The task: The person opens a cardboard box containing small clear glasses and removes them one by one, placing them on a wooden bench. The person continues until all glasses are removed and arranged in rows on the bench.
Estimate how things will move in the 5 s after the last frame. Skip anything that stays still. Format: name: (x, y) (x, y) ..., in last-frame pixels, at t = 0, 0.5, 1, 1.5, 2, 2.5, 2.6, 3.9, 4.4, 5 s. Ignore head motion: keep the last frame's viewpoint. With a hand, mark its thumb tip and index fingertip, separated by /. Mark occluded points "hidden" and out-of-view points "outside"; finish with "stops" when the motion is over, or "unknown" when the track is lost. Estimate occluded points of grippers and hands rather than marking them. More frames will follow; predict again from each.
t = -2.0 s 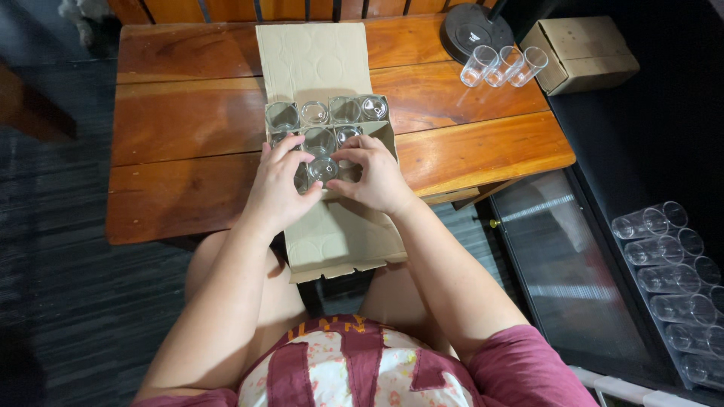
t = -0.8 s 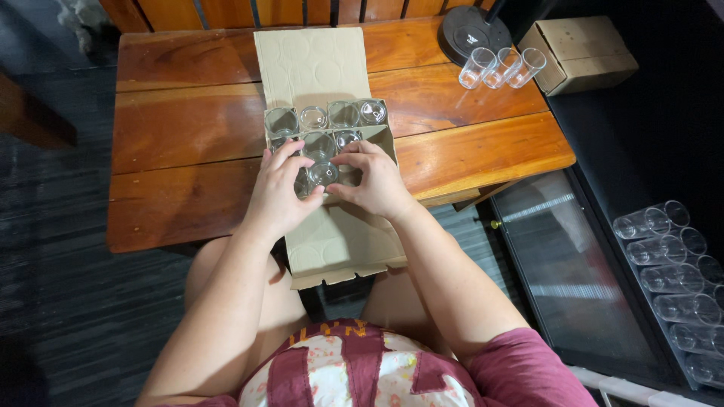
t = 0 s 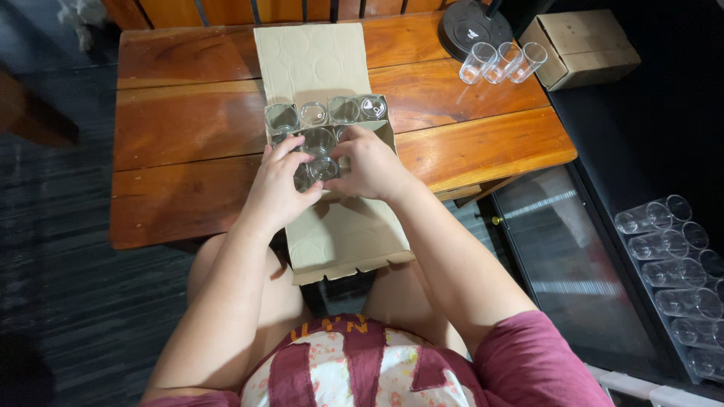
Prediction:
small clear glass: (322, 170) (324, 169) (330, 153) (368, 132) (400, 126) (440, 101) (447, 96) (453, 66) stops
left hand: (320, 186)/(311, 162) (313, 186)/(310, 161) (319, 171)/(319, 140) (362, 147)/(352, 140) (403, 143)/(376, 114) (442, 120)/(428, 79) (446, 109)/(434, 70) (458, 82)/(445, 55) stops
right hand: (329, 189)/(333, 162) (325, 189)/(333, 163) (325, 176)/(330, 141) (364, 153)/(382, 116) (395, 153)/(421, 115) (436, 120)/(462, 99) (441, 110)/(465, 92) (451, 79)/(462, 68) stops

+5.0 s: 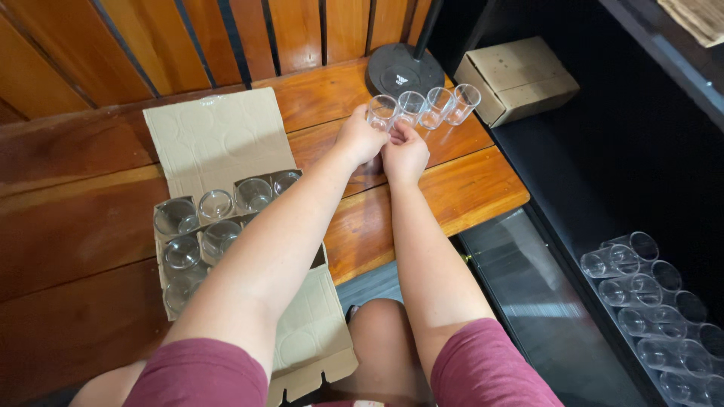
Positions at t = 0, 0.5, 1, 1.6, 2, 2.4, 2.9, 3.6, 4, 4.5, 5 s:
left hand: (392, 137)/(371, 108) (356, 180)/(353, 161) (184, 282)/(180, 269) (170, 307)/(155, 283) (179, 304)/(165, 272) (184, 306)/(170, 267) (179, 301)/(176, 267) (176, 308)/(170, 270) (166, 315)/(163, 276) (163, 315)/(160, 277) (162, 311)/(160, 277)
right hand: (383, 133)/(394, 123) (387, 145)/(396, 135) (331, 199)/(341, 185) (228, 282)/(211, 264) (212, 292)/(197, 266) (209, 295)/(196, 265) (210, 298)/(202, 263) stops

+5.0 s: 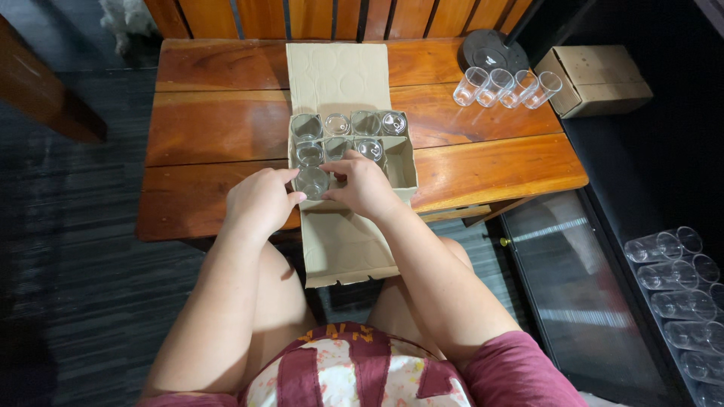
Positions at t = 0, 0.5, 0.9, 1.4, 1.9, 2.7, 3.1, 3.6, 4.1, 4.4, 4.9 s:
small clear glass: (311, 183) (311, 183) (313, 182) (316, 174) (344, 156) (506, 130) (548, 131) (553, 117) stops
left hand: (298, 195)/(295, 172) (299, 195)/(296, 172) (301, 194)/(298, 172) (311, 181)/(302, 158) (340, 168)/(331, 135) (507, 140)/(502, 111) (548, 137)/(541, 120) (545, 129)/(538, 117) (546, 130)/(539, 110) stops
right hand: (327, 198)/(325, 169) (327, 199)/(325, 169) (329, 199)/(327, 170) (329, 191)/(331, 161) (351, 178)/(358, 140) (492, 148)/(528, 123) (535, 138)/(572, 126) (544, 122)/(578, 111) (540, 119)/(572, 107) (541, 120)/(573, 108) (540, 122)/(578, 110)

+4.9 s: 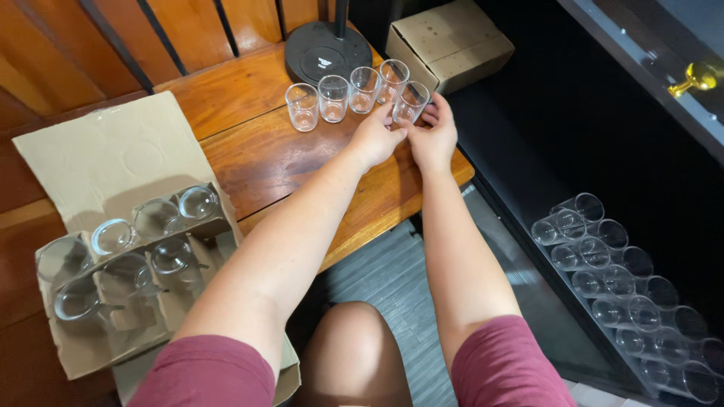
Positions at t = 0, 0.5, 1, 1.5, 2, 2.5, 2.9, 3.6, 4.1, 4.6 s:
left hand: (408, 130)/(392, 102) (319, 164)/(323, 141) (130, 271)/(121, 251) (151, 270)/(144, 251) stops
right hand: (398, 119)/(434, 92) (367, 150)/(378, 135) (208, 243)/(204, 225) (177, 273)/(174, 233) stops

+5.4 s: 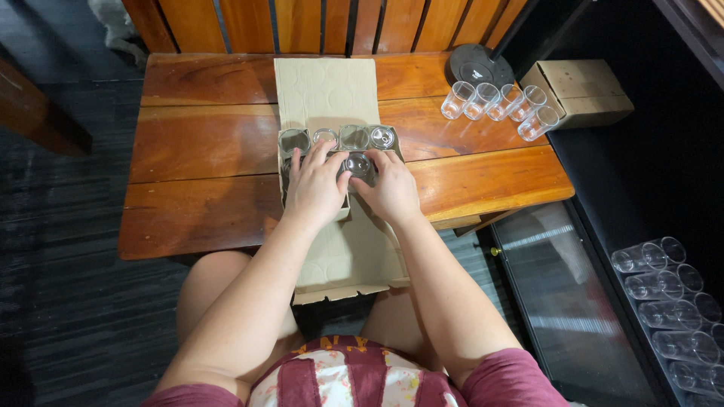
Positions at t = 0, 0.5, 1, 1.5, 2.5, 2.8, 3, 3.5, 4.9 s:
small clear glass: (358, 165) (359, 166) (367, 157) (395, 144) (471, 143) (495, 141) (503, 139) (513, 123) (516, 124)
left hand: (347, 174)/(346, 157) (346, 172)/(348, 157) (350, 157)/(356, 139) (382, 138)/(392, 159) (475, 159)/(458, 133) (494, 157)/(484, 133) (500, 151)/(494, 131) (513, 143)/(501, 122) (517, 141)/(504, 120)
right hand: (355, 184)/(366, 157) (353, 185)/(367, 159) (355, 171)/(376, 142) (387, 162)/(422, 134) (461, 157)/(490, 142) (483, 155)/(507, 143) (491, 151)/(514, 140) (501, 141)/(522, 128) (503, 133)/(524, 128)

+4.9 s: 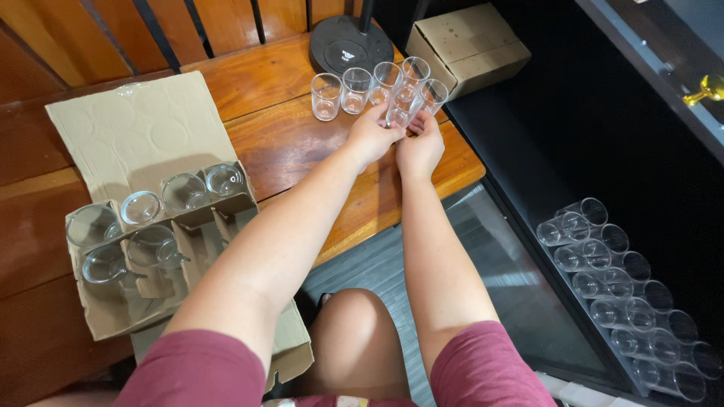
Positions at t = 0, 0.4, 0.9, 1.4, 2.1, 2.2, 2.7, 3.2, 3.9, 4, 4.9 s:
left hand: (409, 129)/(390, 104) (354, 155)/(356, 136) (122, 228)/(113, 200) (148, 269)/(120, 239) (147, 270)/(116, 237) (149, 271)/(117, 239) (146, 279)/(119, 247) (143, 276)/(120, 240) stops
right hand: (390, 123)/(412, 111) (403, 132)/(411, 129) (287, 178)/(294, 170) (163, 268)/(153, 239) (160, 271)/(150, 233) (162, 273)/(150, 233) (163, 276)/(156, 235) (162, 274)/(158, 232) (160, 272)/(157, 230) (159, 273)/(157, 230) (168, 269)/(163, 228)

